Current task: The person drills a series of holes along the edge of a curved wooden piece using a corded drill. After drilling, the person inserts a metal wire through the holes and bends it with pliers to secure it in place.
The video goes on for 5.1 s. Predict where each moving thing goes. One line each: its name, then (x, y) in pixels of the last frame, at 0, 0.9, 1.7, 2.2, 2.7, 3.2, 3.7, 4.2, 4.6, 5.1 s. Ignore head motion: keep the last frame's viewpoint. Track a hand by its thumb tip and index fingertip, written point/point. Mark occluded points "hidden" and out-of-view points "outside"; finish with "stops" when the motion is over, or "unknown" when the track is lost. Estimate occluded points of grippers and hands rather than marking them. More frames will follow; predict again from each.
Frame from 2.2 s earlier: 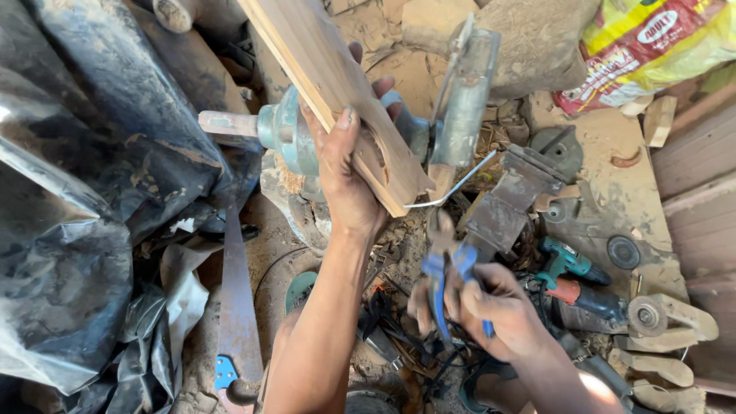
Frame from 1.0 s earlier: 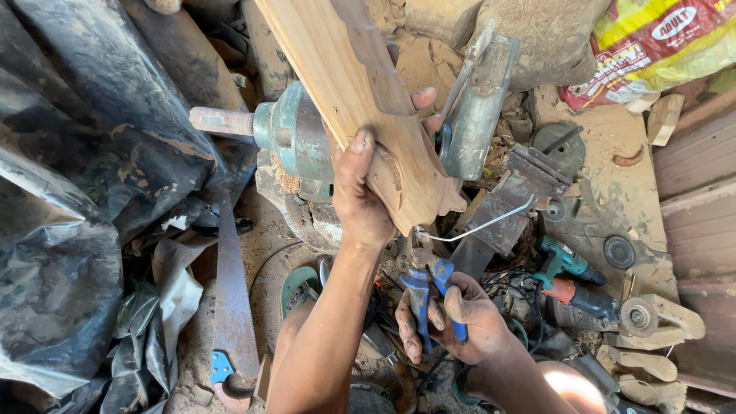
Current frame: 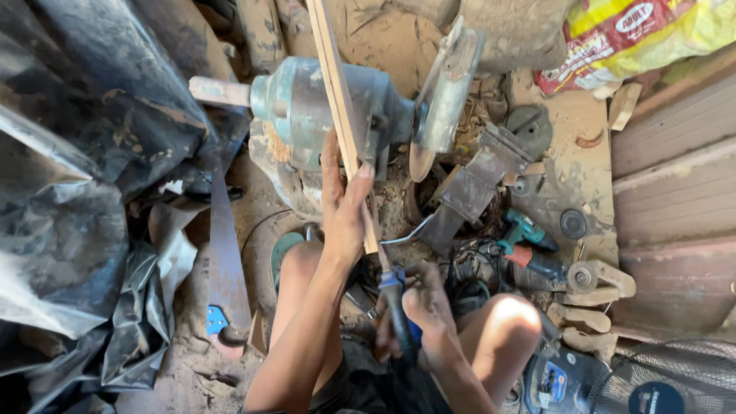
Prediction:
curved carved wooden piece: (336, 92) (265, 244) (252, 251) (265, 232) (268, 227) (262, 197) (280, 194) (278, 243) (288, 240) (318, 248)
blue-handled pliers: (393, 297) (408, 352) (403, 348) (399, 343) (454, 251) (434, 231) (441, 245) stops
bent metal wire: (411, 236) (392, 322) (389, 312) (384, 293) (363, 278) (375, 273) (361, 287) (326, 283) (309, 298) (314, 311)
left hand: (370, 174)/(334, 132) (325, 292)/(300, 271) (310, 295)/(278, 274) (381, 319)/(371, 319) (361, 297)/(349, 306) (366, 294)/(356, 298) (331, 305)/(311, 266) (292, 301)/(230, 253) (279, 260)/(281, 249) (299, 334)/(303, 260)
right hand: (411, 299)/(399, 279) (402, 387)/(413, 351) (390, 377)/(406, 353) (389, 370)/(400, 342) (430, 255)/(453, 255) (416, 231)/(436, 198) (379, 287)/(375, 296) (333, 292)/(330, 292) (311, 303)/(316, 299) (326, 322)/(324, 312)

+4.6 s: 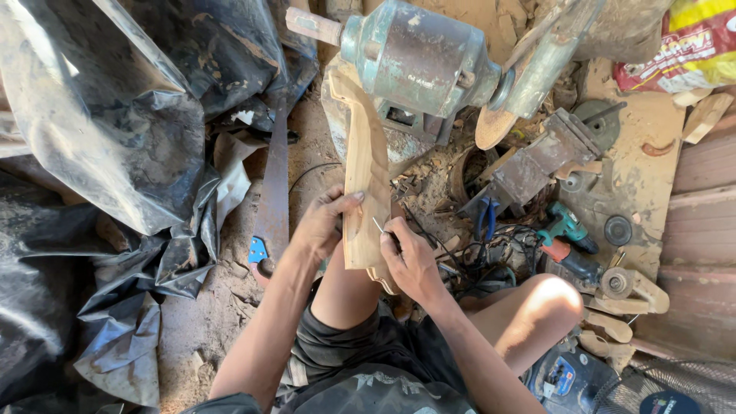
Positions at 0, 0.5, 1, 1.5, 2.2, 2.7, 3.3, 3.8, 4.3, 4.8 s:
curved carved wooden piece: (367, 178) (420, 178) (453, 192) (497, 204) (516, 207) (516, 201) (543, 208) (549, 225) (540, 226) (533, 229)
bent metal wire: (382, 230) (408, 229) (443, 249) (473, 256) (497, 259) (504, 268) (488, 288) (489, 332) (486, 327) (481, 329)
left hand: (358, 194)/(357, 186) (396, 244)/(398, 189) (429, 251)/(433, 205) (464, 256)/(473, 221) (481, 264)/(489, 228) (488, 262)/(486, 209) (491, 266)/(502, 223) (484, 280)/(504, 239) (484, 281)/(501, 237) (484, 282)/(496, 242)
right hand: (383, 234)/(387, 232) (417, 239)/(416, 232) (448, 261)/(454, 254) (482, 267)/(480, 265) (505, 264)/(506, 263) (519, 273)/(500, 283) (497, 299)/(484, 305) (498, 304)/(478, 293) (492, 303)/(475, 289) (485, 310)/(484, 306)

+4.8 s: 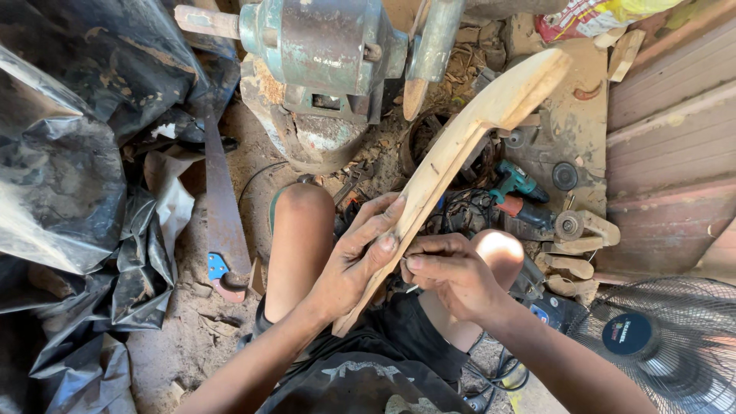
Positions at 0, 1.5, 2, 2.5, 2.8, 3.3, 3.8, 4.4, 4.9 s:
curved carved wooden piece: (432, 184) (422, 204) (416, 197) (345, 164) (286, 171) (257, 167) (245, 195) stops
blue-handled pliers: (434, 184) (434, 184) (434, 184) (434, 184) (426, 170) (436, 177) (335, 238) (329, 238) (327, 237)
bent metal wire: (411, 289) hidden hidden (401, 218) (351, 194) (316, 170) (305, 189) (307, 185) (305, 182)
left hand: (394, 243)/(406, 204) (402, 281)/(407, 217) (400, 276)/(402, 210) (358, 256)/(344, 175) (313, 190)/(336, 185) (282, 177)/(285, 158) (275, 201)/(267, 184) (274, 203)/(275, 187) (274, 204)/(274, 190)
right hand: (411, 270)/(411, 267) (422, 271)/(411, 273) (417, 264)/(407, 260) (528, 143)/(511, 141) (408, 179)/(444, 150) (419, 168)/(424, 165) (336, 261)/(349, 249) (330, 261)/(344, 247) (327, 262)/(341, 249)

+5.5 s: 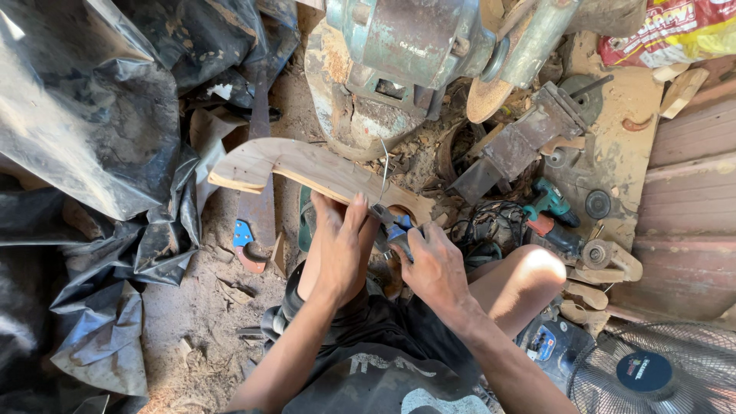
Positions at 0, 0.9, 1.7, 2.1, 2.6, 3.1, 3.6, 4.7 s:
curved carved wooden piece: (324, 173) (347, 187) (347, 180) (337, 193) stops
blue-handled pliers: (398, 229) (455, 202) (494, 175) (486, 184) stops
bent metal wire: (384, 170) hidden (347, 174) (365, 170) (378, 177) (390, 191) (395, 192) (400, 185)
left hand: (357, 199)/(336, 183) (365, 204)/(353, 189) (368, 198)/(350, 177) (374, 200)/(371, 185) (384, 205)/(375, 177) (389, 192)/(390, 190) (393, 193)/(397, 198) (400, 190)/(400, 181)
right hand: (395, 250)/(411, 241) (454, 215)/(467, 215) (478, 169)/(503, 165) (392, 213)/(399, 195) (394, 221)/(398, 220) (404, 225)/(401, 231) (413, 224)/(409, 237) (421, 223)/(421, 224)

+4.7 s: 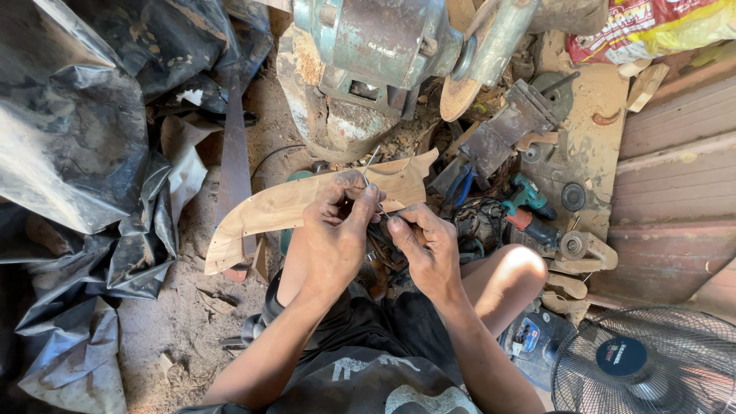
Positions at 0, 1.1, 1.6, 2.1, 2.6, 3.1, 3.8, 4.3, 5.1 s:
curved carved wooden piece: (308, 200) (308, 200) (308, 200) (308, 200) (312, 195) (339, 211) (358, 220) (361, 228) (369, 242)
bent metal wire: (370, 187) (393, 222) (388, 214) (389, 211) (374, 161) (401, 200) (390, 215) (395, 212) (403, 223)
left hand: (370, 192)/(370, 184) (369, 221)/(381, 224) (335, 267)/(344, 286) (462, 394)/(467, 388) (280, 215)/(281, 210) (315, 156)/(322, 158) (344, 188)/(375, 177) (357, 189)/(386, 173) (368, 198)/(395, 182)
right hand: (393, 224)/(394, 225) (413, 230)/(413, 223) (397, 224)/(396, 219) (392, 218)/(393, 214) (385, 165)/(387, 162) (392, 203)/(393, 200) (386, 216)/(387, 208) (390, 215)/(392, 206) (400, 225)/(405, 218)

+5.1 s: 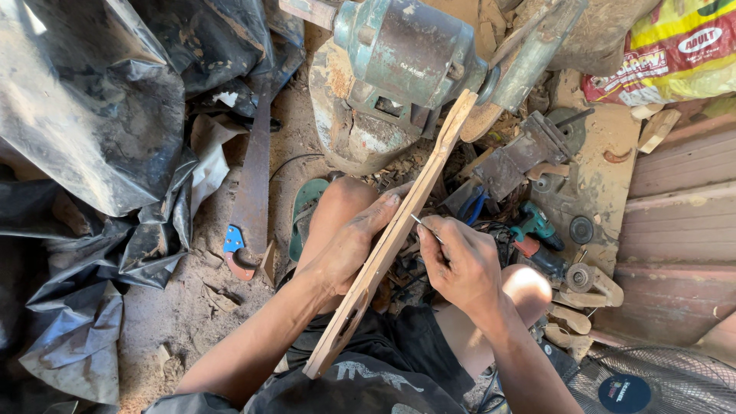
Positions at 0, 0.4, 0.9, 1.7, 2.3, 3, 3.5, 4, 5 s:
curved carved wooden piece: (391, 241) (397, 246) (393, 251) (401, 254) (422, 258) (424, 264) (424, 267) (424, 269) (429, 248)
bent metal wire: (424, 227) (433, 230) (430, 239) (442, 241) hidden hidden hidden hidden hidden
left hand: (393, 200)/(418, 189) (405, 209)/(411, 184) (401, 212)/(413, 190) (412, 215)/(425, 191) (426, 235)/(433, 192) (426, 242)/(438, 209) (431, 245)/(440, 208) (433, 239)/(440, 205) (437, 237)/(438, 193)
right hand: (421, 229)/(427, 222) (439, 234)/(437, 235) (431, 241)/(435, 238) (447, 256)/(438, 261) (451, 263)/(464, 292) (454, 269)/(464, 295) (458, 267)/(463, 297) (452, 264)/(445, 280) (440, 262)/(443, 260)

